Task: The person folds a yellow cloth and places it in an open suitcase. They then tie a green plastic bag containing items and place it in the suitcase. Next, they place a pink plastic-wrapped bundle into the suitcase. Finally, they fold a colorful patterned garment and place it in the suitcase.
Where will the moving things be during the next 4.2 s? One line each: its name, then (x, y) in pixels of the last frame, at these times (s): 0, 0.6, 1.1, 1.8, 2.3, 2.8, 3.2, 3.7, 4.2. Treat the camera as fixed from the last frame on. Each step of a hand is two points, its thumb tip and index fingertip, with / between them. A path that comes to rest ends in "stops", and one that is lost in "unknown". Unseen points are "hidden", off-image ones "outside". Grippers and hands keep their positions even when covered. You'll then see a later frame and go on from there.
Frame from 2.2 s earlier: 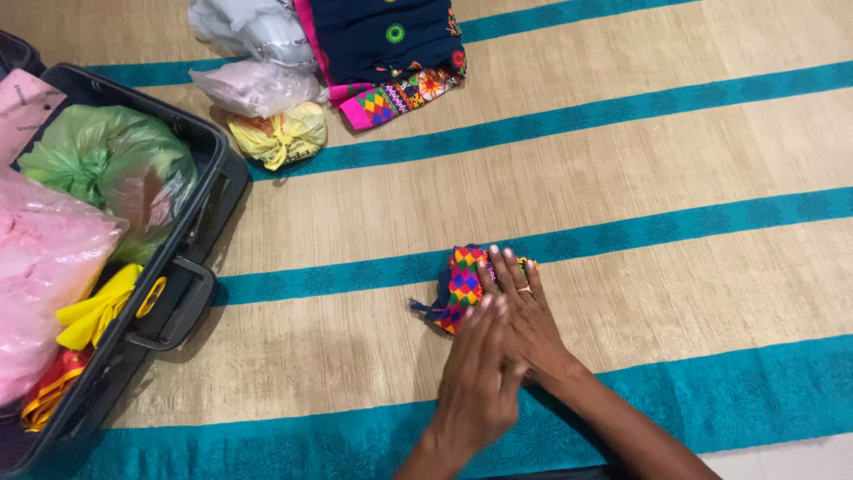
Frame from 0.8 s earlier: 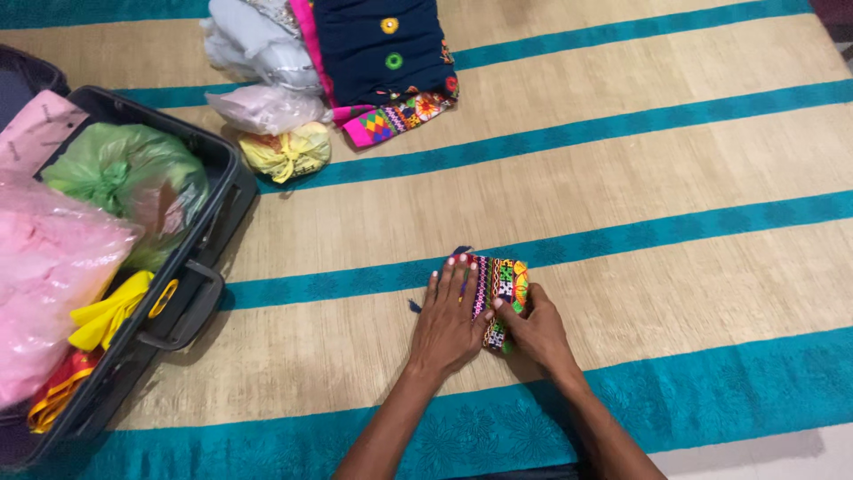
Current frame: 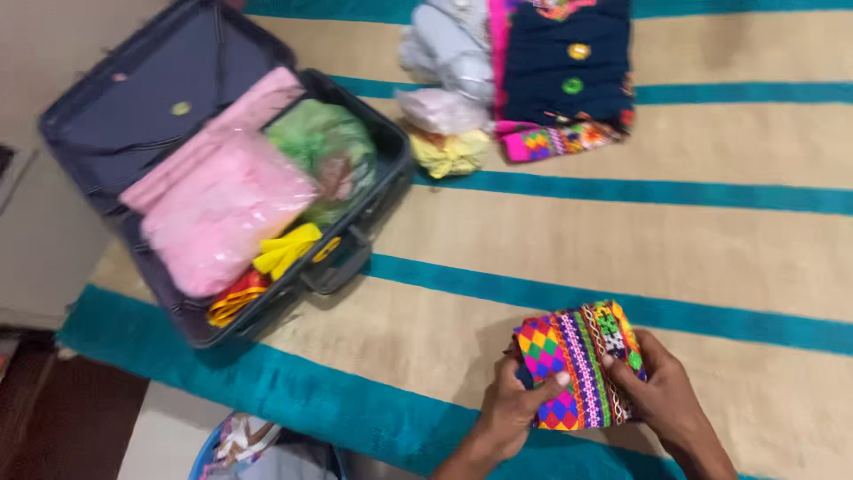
small folded multicolored patterned garment: (576, 365) (378, 182) (348, 165) (352, 172) (350, 175) (356, 169) stops
navy embroidered skirt with pink trim: (565, 69) (565, 69) (565, 69) (565, 69) (565, 69) (567, 75) (557, 88) (634, 310) (627, 308)
left hand: (562, 381)/(552, 345) (371, 203)/(359, 185) (346, 183)/(335, 177) (337, 176)/(343, 154) (345, 196)/(348, 165) (385, 215)/(386, 191) (515, 309)/(512, 291) (495, 287)/(525, 283) (532, 307)/(529, 288)
right hand: (603, 355)/(604, 337) (410, 181)/(421, 172) (371, 148)/(377, 131) (364, 161)/(361, 150) (364, 148)/(359, 134) (561, 117)/(551, 74) (601, 71)/(593, 42) (773, 367)/(807, 344) (765, 338)/(758, 307)

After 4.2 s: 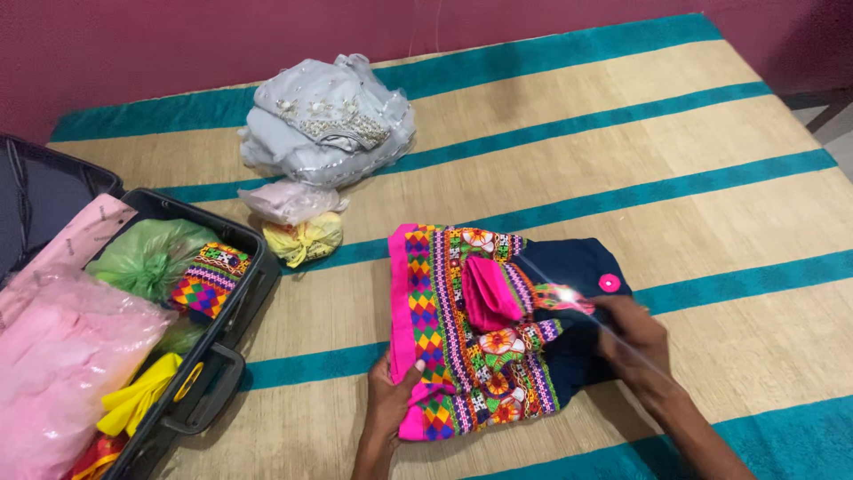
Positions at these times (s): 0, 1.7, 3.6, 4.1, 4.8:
navy embroidered skirt with pink trim: (507, 331) (486, 360) (520, 360) (520, 368) (512, 348)
left hand: (421, 362)/(416, 343) (212, 442)/(208, 436) (323, 458)/(309, 453) (305, 448)/(286, 434) (324, 178)/(314, 178)
right hand: (604, 325)/(590, 302) outside/(845, 305) (773, 419)/(806, 415) (728, 324)/(753, 311) (674, 227)/(678, 223)

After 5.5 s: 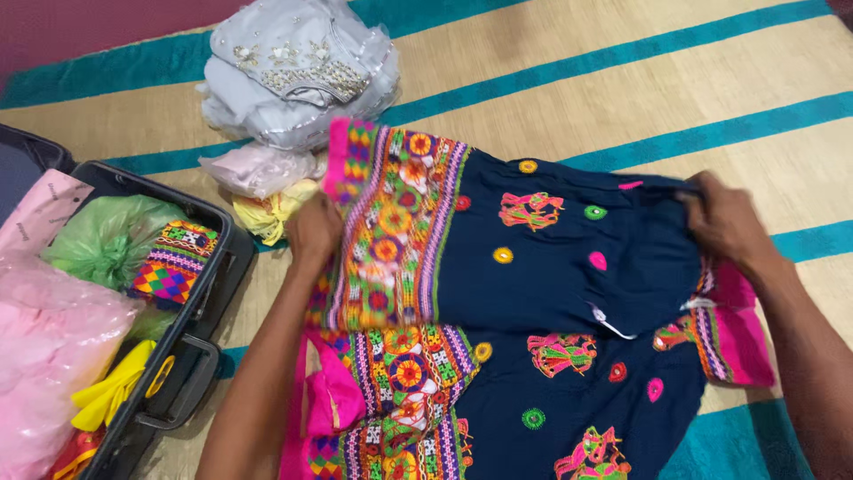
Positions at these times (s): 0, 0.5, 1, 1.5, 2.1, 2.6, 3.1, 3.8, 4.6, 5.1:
navy embroidered skirt with pink trim: (520, 313) (520, 291) (530, 288) (521, 308) (524, 311) (532, 310) (539, 311) (537, 317) (533, 308) (525, 309)
left hand: (334, 197)/(329, 201) (354, 262)/(338, 257) (363, 374)/(358, 376) (279, 346)/(280, 345) (325, 332)/(297, 321) (292, 432)/(291, 422) (310, 443)/(287, 436) (344, 323)/(298, 299) (332, 273)/(332, 262) (305, 312)/(295, 324)
right hand: (684, 195)/(693, 189) (705, 217)/(744, 205) (756, 276)/(774, 279) (776, 287)/(790, 287) (777, 310)/(797, 310) (849, 314)/(830, 319) (805, 324)/(820, 316) unknown

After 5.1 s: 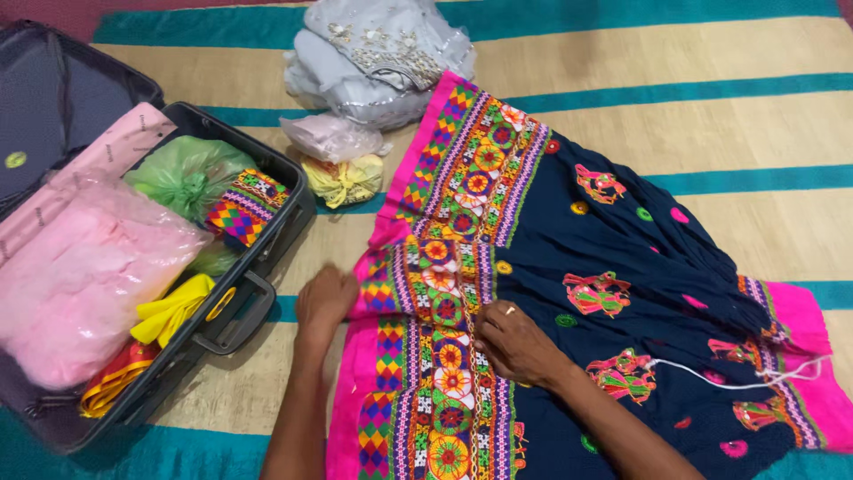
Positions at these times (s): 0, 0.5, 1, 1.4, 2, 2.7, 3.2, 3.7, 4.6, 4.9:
left hand: (354, 273)/(341, 283) (394, 215)/(392, 220) (314, 234)/(335, 233) (363, 269)/(357, 263) (322, 340)/(323, 332) (388, 205)/(385, 204) (401, 195)/(397, 189) (529, 281)/(524, 238) (403, 352)/(400, 318) (386, 345)/(388, 338)
right hand: (475, 344)/(479, 334) (472, 346)/(480, 336) (494, 364)/(491, 346) (702, 339)/(706, 314) (773, 377)/(765, 352) (771, 297)/(766, 284) (782, 294)/(784, 294) (559, 298)/(564, 258) (689, 385)/(699, 347) (693, 389)/(695, 376)

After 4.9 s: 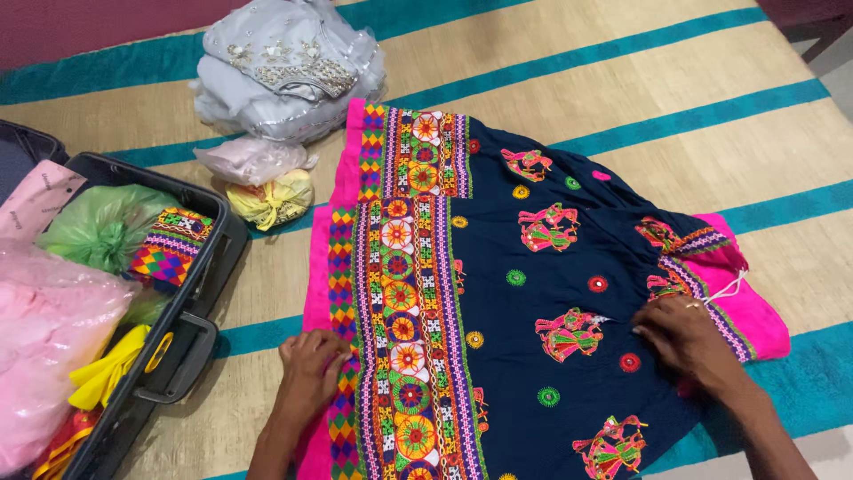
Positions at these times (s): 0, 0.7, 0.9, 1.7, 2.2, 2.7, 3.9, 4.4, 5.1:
navy embroidered skirt with pink trim: (517, 296) (519, 282) (516, 273) (509, 259) (512, 260) (511, 259) (516, 261) (504, 231) (505, 222)
left hand: (344, 359)/(344, 351) (320, 269)/(321, 265) (331, 232)/(329, 231) (352, 204)/(349, 201) (465, 270)/(461, 231) (404, 245)/(399, 212) (315, 347)/(317, 341) (341, 215)/(340, 212) (456, 264)/(447, 218)
right hand: (638, 331)/(637, 319) (667, 243)/(664, 241) (646, 224)/(658, 230) (616, 207)/(640, 218) (482, 295)/(478, 246) (565, 239)/(564, 201) (676, 315)/(675, 307) (642, 226)/(645, 223) (511, 278)/(503, 235)

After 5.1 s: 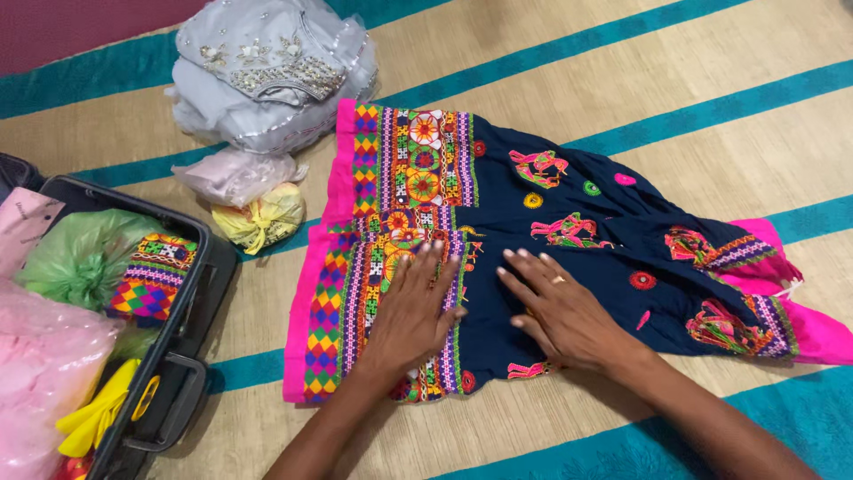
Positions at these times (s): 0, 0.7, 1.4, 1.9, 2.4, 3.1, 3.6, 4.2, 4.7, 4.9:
navy embroidered skirt with pink trim: (513, 256) (509, 250) (520, 248) (523, 289) (530, 288) (528, 298) (513, 287) (528, 291) (530, 292) (527, 299)
left hand: (460, 305)/(448, 253) (388, 233)/(381, 207) (353, 124)/(352, 118) (328, 281)/(330, 270) (315, 277)/(325, 260) (335, 328)/(350, 295) (413, 226)/(390, 200) (383, 236)/(359, 213) (388, 230)/(363, 204) (479, 236)/(461, 204)
right hand: (522, 317)/(511, 269) (557, 244)/(556, 203) (597, 152)/(601, 146) (612, 290)/(606, 279) (632, 260)/(617, 244) (592, 287)/(587, 267) (508, 219)/(527, 190) (674, 225)/(705, 205) (786, 239)/(817, 223) outside/(850, 349)

